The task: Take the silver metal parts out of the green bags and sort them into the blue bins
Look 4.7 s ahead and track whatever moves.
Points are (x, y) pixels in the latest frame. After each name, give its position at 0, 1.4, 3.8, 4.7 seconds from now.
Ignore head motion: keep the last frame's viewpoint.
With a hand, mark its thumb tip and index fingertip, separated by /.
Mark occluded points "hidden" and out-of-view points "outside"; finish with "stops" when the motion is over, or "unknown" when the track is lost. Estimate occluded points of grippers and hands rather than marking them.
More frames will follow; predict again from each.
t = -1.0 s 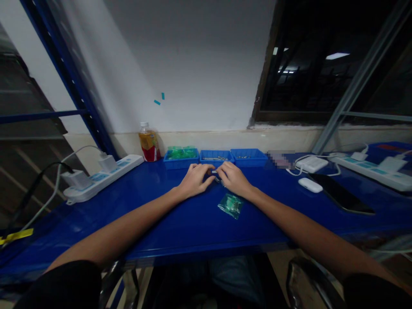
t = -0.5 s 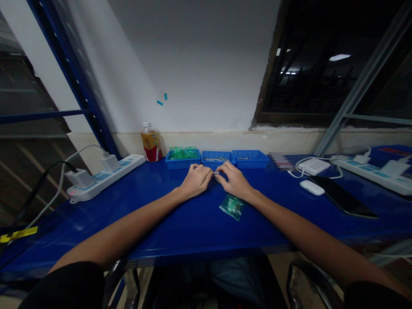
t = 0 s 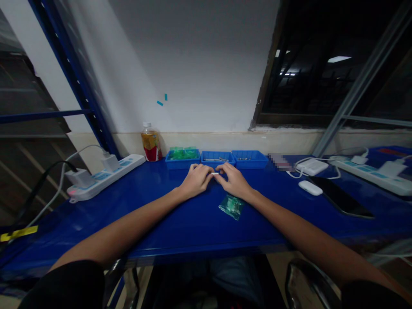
left hand: (213, 175)/(213, 175) (215, 184)/(218, 181) (223, 189)/(228, 182) (212, 172)/(213, 171)
right hand: (216, 176)/(216, 174) (232, 160)/(231, 159) (227, 171)/(225, 174) (221, 192)/(216, 178)

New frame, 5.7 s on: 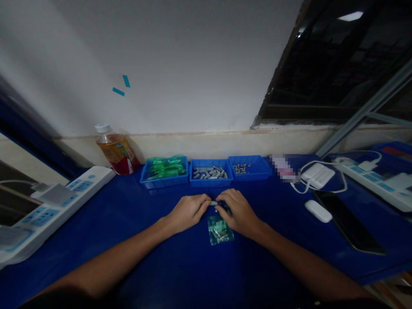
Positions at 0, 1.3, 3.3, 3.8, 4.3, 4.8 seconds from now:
right hand: (218, 207)/(217, 203) (223, 204)/(220, 197) (228, 205)/(226, 202) (233, 209)/(228, 207) (227, 200)/(225, 196) (219, 209)/(219, 202)

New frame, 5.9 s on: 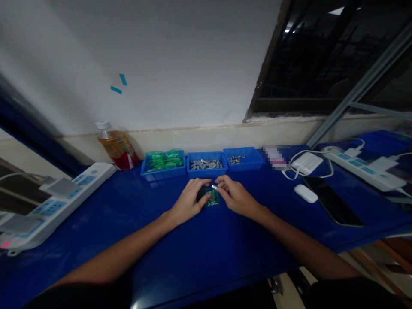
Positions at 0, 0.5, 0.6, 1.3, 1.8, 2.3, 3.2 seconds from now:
small green plastic bag: (212, 197) (212, 197) (212, 197) (204, 186) (148, 158) hidden hidden
bunch of green bags: (165, 160) (165, 160) (165, 160) (165, 160) (165, 160) (164, 159) (176, 155)
small silver metal part: (214, 186) (208, 185) (208, 171) hidden hidden hidden hidden
left hand: (211, 196)/(212, 184) (204, 184)/(204, 188) (206, 187)/(206, 184) (198, 208)/(200, 199) (152, 166)/(154, 157) (151, 160)/(158, 154) (183, 161)/(174, 151)
right hand: (219, 190)/(215, 186) (211, 186)/(206, 184) (212, 174)/(208, 170) (208, 186)/(207, 187) (196, 213)/(186, 203) (198, 209)/(191, 200) (204, 199)/(202, 194)

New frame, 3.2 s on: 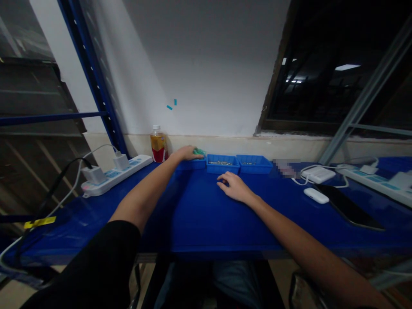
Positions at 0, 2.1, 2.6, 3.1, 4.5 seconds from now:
bunch of green bags: (198, 154) (191, 186) stops

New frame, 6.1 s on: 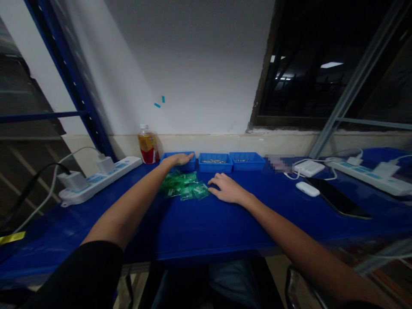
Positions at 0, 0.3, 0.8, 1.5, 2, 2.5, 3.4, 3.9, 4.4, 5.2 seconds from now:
small green plastic bag: hidden hidden hidden hidden hidden hidden hidden (178, 174) (191, 161) hidden
left hand: (195, 154)/(188, 159) (195, 153)/(186, 159) (195, 152)/(185, 159) (196, 155)/(186, 160) (192, 147)/(183, 159) (185, 150)/(178, 164) (177, 169)/(174, 171) (182, 178)/(179, 175) (188, 163)/(186, 164) (163, 165)/(169, 165)
right hand: (209, 190)/(208, 186) (209, 189)/(208, 186) (209, 189)/(208, 186) (209, 190)/(208, 186) (209, 189)/(208, 186) (209, 190)/(208, 186) (209, 190)/(208, 186) (210, 191)/(209, 187) (190, 168)/(193, 174) (188, 168)/(190, 160)

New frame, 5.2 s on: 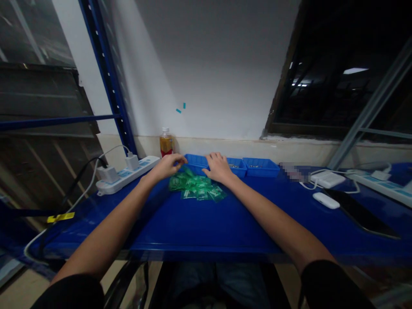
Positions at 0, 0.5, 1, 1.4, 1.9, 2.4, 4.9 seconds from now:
blue plastic bin: (197, 164) (192, 146) (195, 152) (193, 160) stops
blue plastic bin: (233, 167) (233, 167) (233, 167) (233, 167) (228, 167) (221, 167) (227, 152)
pile of silver metal parts: (234, 167) (234, 167) (234, 167) (230, 167) (227, 167) (222, 169) (206, 187)
left hand: (183, 165)/(188, 165) (175, 151)/(177, 155) (186, 167)/(181, 163) (190, 172)/(190, 174) (201, 176)/(199, 173) (201, 180)/(199, 173) unknown
right hand: (205, 170)/(206, 162) (204, 163)/(201, 160) (204, 159)/(204, 158) (204, 162)/(205, 159) (234, 162)/(233, 160) (233, 159)/(231, 157) (241, 146)/(238, 144)

